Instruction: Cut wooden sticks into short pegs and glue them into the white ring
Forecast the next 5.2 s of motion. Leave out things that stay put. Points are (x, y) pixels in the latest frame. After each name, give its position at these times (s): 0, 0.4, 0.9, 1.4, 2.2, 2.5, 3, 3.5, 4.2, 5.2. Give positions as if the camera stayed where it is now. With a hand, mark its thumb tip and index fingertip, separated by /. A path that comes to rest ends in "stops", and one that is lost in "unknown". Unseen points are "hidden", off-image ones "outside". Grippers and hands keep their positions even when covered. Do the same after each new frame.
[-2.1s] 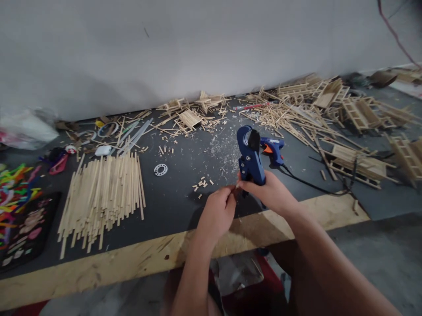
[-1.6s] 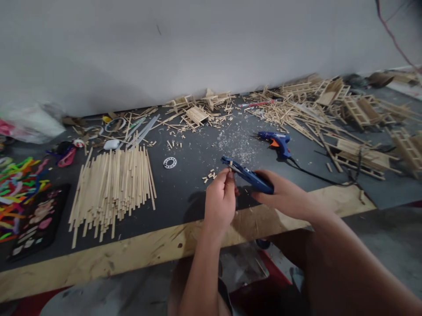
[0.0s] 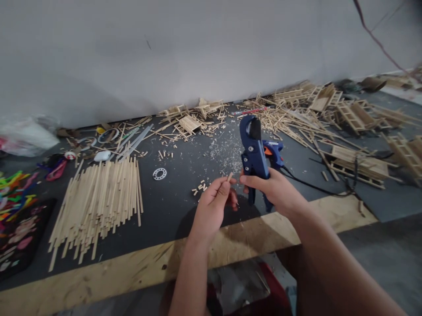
blue hand cutter: (255, 158) (240, 183) (233, 188) (233, 189) (234, 192) (245, 203) (252, 201) stops
short wooden stick: (229, 177) (217, 179) (218, 180) (218, 181) (218, 188) (228, 201) (203, 197) (194, 190) (185, 186) hidden
left hand: (229, 181)/(236, 183) (217, 185)/(222, 184) (216, 186)/(219, 190) (216, 188)/(222, 195) (219, 193)/(225, 197) (229, 204)/(235, 216) (205, 201)/(210, 205) (193, 195)/(197, 190) (184, 190)/(185, 187) (162, 149)/(157, 150)
right hand: (241, 178)/(242, 179) (244, 202)/(240, 191) (241, 207)/(236, 193) (239, 206)/(235, 193) (238, 205)/(250, 209) (249, 217)/(259, 223) (258, 214)/(266, 218) (258, 213)/(266, 221) stops

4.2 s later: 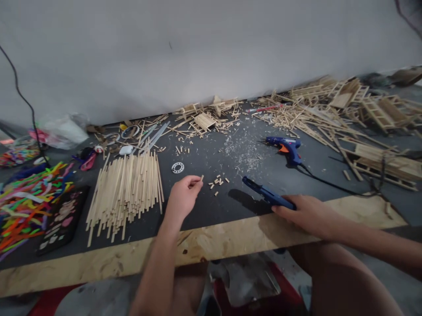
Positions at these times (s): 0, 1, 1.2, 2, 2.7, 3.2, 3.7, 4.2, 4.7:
blue hand cutter: (268, 194) (268, 195) (268, 194) (259, 186) (252, 195) (251, 197) (261, 185) (254, 191) (254, 195)
short wooden stick: hidden (180, 150) (185, 155) (227, 190) (235, 187) (235, 189) (222, 185) (233, 183) (236, 188)
left hand: (201, 181)/(201, 179) (179, 144)/(175, 143) unknown
right hand: (274, 206)/(284, 217) (275, 204)/(283, 214) (275, 205)/(282, 214) (265, 204)/(271, 209) (261, 210)/(264, 204) (261, 207)/(269, 209) (263, 195)/(273, 208) (263, 207)/(267, 205) (264, 209)/(264, 198)

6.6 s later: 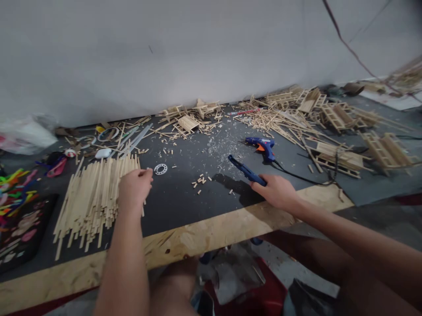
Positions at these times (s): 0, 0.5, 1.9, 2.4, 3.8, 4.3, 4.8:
blue hand cutter: (249, 172) (266, 162) (298, 147) (289, 148) (170, 199) (167, 191) (167, 191)
blue hot glue gun: (263, 147) (263, 147) (263, 147) (263, 147) (264, 144) (285, 131) (299, 128)
white perforated ring: (160, 169) (160, 169) (160, 169) (160, 169) (160, 169) (160, 169) (170, 170)
left hand: (154, 171)/(154, 179) (166, 163)/(162, 169) (257, 178)/(259, 181) (249, 182)/(256, 177) (173, 218)/(161, 208) (159, 169)/(150, 163) unknown
right hand: (252, 182)/(260, 190) (258, 165)/(259, 175) (294, 146)/(284, 155) (274, 151)/(268, 159) (265, 150)/(275, 143) (291, 140)/(288, 136) (295, 140)/(286, 133)

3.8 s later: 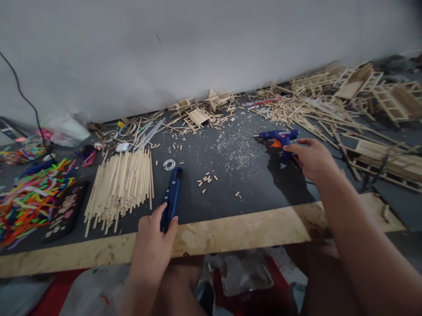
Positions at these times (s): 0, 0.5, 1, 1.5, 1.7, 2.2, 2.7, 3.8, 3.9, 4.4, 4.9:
blue hand cutter: (171, 198) (167, 191) stops
blue hot glue gun: (282, 140) (310, 126) (332, 121) (336, 131) (335, 134) (296, 155) (285, 164) (276, 175) (276, 175) (276, 175) (280, 161)
white perforated ring: (169, 164) (169, 164) (176, 167) (186, 171) (182, 165) (238, 169) (227, 166) (220, 169) (220, 169) (220, 169) (213, 165)
left hand: (175, 216)/(165, 204) (165, 165)/(158, 158) unknown
right hand: (281, 148)/(294, 141) (316, 140)/(312, 133) (321, 140)/(310, 130) (317, 144)/(313, 134) (314, 147)/(312, 140) (275, 171)/(277, 166) (265, 181)/(271, 182) (258, 189)/(268, 196) (258, 190)/(268, 196) (260, 190)/(270, 197) (262, 184)/(270, 187)

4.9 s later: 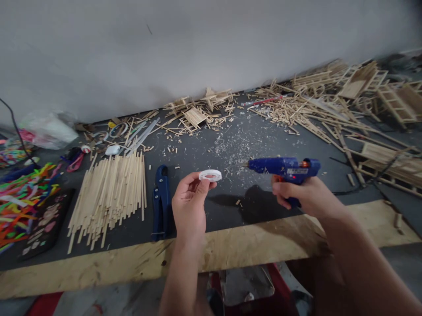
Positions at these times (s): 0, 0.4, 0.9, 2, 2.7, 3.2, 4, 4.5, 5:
blue hot glue gun: (286, 169) (277, 159) (286, 156) stops
white perforated ring: (210, 176) (199, 175) (176, 174) (186, 181) (201, 184) (192, 182) (202, 182) (207, 183) (221, 181)
small wooden peg: (238, 202) (238, 202) (238, 202) (238, 202) (238, 202) (238, 204) (239, 198) (240, 192) (238, 190)
left hand: (207, 182)/(203, 176) (197, 181)/(193, 175) (175, 180)/(171, 177) (185, 189)/(182, 186) (197, 189)/(200, 180) (187, 186)/(190, 182) (198, 186)/(201, 183) (205, 187)/(207, 186) (219, 187)/(219, 184)
right hand: (266, 194)/(275, 197) (278, 161)/(273, 164) (291, 155)/(289, 147) (188, 196)/(191, 190) (206, 188)/(200, 187) (239, 207)/(235, 204) (238, 200)/(236, 202) (242, 190)/(238, 191) (242, 192)/(238, 190)

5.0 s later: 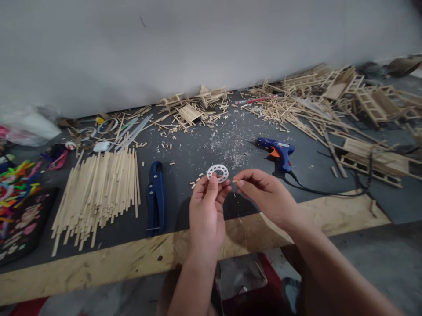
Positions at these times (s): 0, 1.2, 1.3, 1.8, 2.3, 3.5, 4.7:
white perforated ring: (218, 173) (229, 178) (229, 179) (234, 181) (234, 181) (237, 186) (241, 191)
small wooden peg: (234, 182) (243, 177) (244, 176) (245, 177) (245, 178) (242, 182) (240, 183)
left hand: (217, 178)/(216, 176) (225, 183)/(225, 177) (226, 183)/(226, 177) (232, 186)/(231, 180) (231, 186)/(230, 180) (233, 186)/(230, 173) (236, 191)/(240, 183)
right hand: (238, 183)/(234, 182) (245, 178)/(241, 179) (249, 176)/(244, 176) (249, 177)/(244, 176) (249, 179)/(244, 177) (243, 185)/(239, 182) (245, 187)/(240, 186)

